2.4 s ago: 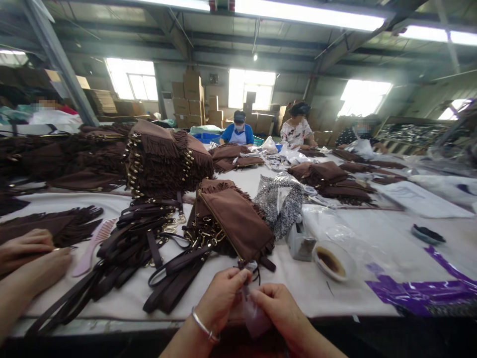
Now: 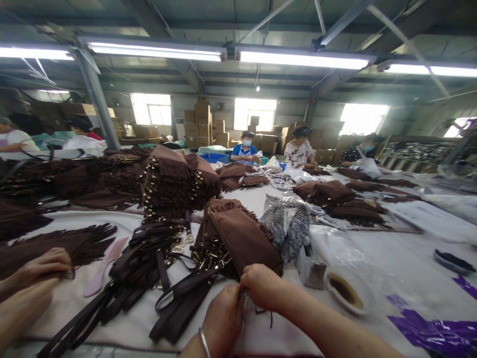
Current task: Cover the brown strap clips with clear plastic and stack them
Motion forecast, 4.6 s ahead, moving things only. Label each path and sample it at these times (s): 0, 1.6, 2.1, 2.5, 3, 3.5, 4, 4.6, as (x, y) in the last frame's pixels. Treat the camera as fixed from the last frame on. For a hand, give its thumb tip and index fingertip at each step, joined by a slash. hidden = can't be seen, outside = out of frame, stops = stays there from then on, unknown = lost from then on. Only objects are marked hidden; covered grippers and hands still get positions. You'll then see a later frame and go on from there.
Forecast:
brown strap with gold clip: (242, 301) hidden hidden hidden (244, 309) (242, 309) (242, 312) (240, 343)
clear plastic sleeve: (245, 306) hidden hidden hidden (246, 304) (243, 304) (243, 305) (242, 331)
piece of clear tape: hidden hidden (320, 263) (325, 272) (243, 294) hidden hidden hidden

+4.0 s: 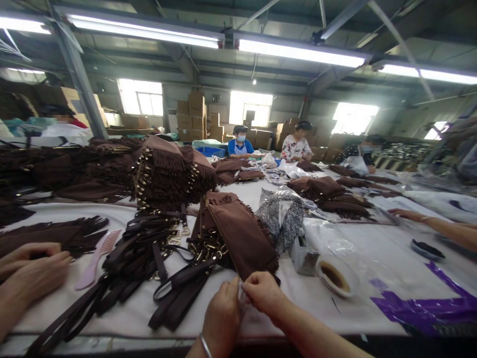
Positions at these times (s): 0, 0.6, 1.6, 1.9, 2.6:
brown strap with gold clip: (241, 298) (239, 326) (240, 308) (238, 310) (238, 306)
clear plastic sleeve: (241, 292) (241, 316) (239, 301) (238, 304) (238, 300)
left hand: (235, 295)/(240, 282) (245, 290)/(241, 306) (242, 302)/(248, 319) (241, 307)/(251, 308) (239, 302)/(237, 322)
right hand: (245, 287)/(245, 293) (248, 301)/(244, 300) (244, 294)/(242, 304) (242, 296)/(240, 303) (237, 291)/(231, 302)

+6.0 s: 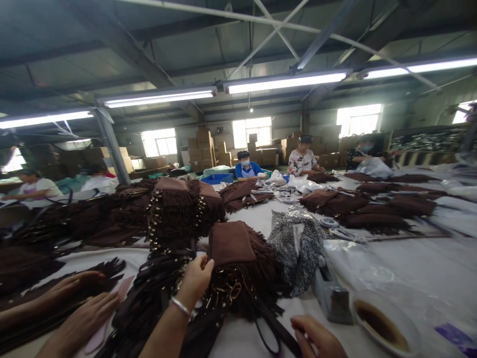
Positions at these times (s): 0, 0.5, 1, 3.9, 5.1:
brown strap with gold clip: hidden (264, 303) (278, 320) hidden hidden
left hand: (223, 268)/(220, 263) (225, 244)/(226, 246) (243, 252)/(246, 259) unknown

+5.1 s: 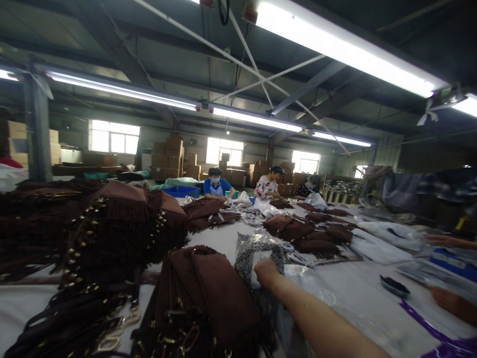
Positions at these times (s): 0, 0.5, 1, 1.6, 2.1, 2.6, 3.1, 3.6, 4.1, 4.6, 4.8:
clear plastic sleeve: (257, 273) (266, 323) outside outside outside outside outside outside outside outside outside
right hand: (255, 279)/(257, 273) (266, 319)/(262, 317) outside outside outside outside outside outside outside outside outside

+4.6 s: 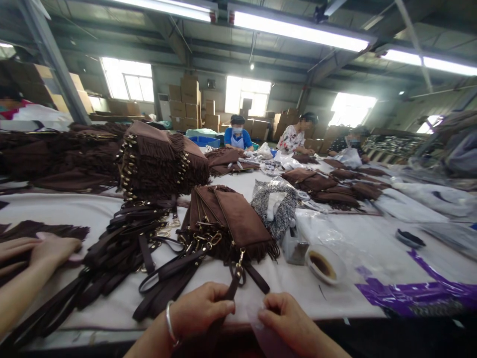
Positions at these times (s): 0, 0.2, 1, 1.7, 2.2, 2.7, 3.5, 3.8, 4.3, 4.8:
brown strap with gold clip: (232, 289) (231, 291) (244, 280) (249, 294) (263, 291) (262, 289) (256, 282) (253, 284) stops
clear plastic sleeve: (262, 326) (260, 329) (263, 329) (265, 333) (270, 315) (264, 295) (255, 286) (252, 279) (253, 279) (254, 284)
left hand: (237, 308)/(235, 315) (236, 317)/(239, 309) (252, 288)/(253, 288) (245, 270)/(250, 274) (259, 257)/(255, 257) (251, 251)/(251, 259) (248, 258)/(249, 265) (242, 257)/(245, 263) (237, 254)/(240, 260) (254, 268)/(254, 275)
right hand: (263, 315)/(270, 323) (262, 319)/(270, 328) (262, 315)/(269, 327) (260, 314)/(263, 324) (266, 295)/(266, 309) (258, 267)/(256, 277) (250, 251)/(253, 263) (247, 264)/(248, 269) (249, 282)/(250, 285) (249, 249)/(251, 262)

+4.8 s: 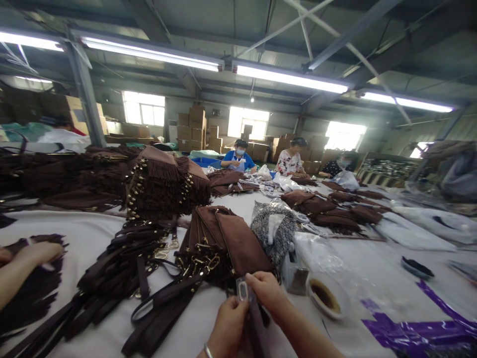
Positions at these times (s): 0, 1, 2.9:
brown strap with gold clip: (253, 316) (256, 330) (235, 327)
clear plastic sleeve: (252, 313) (256, 327) (236, 321)
left hand: (252, 294)/(252, 303) (259, 290)/(256, 291) (243, 283)/(241, 298)
right hand: (248, 274)/(249, 288) (252, 338)/(250, 357) (240, 353)/outside

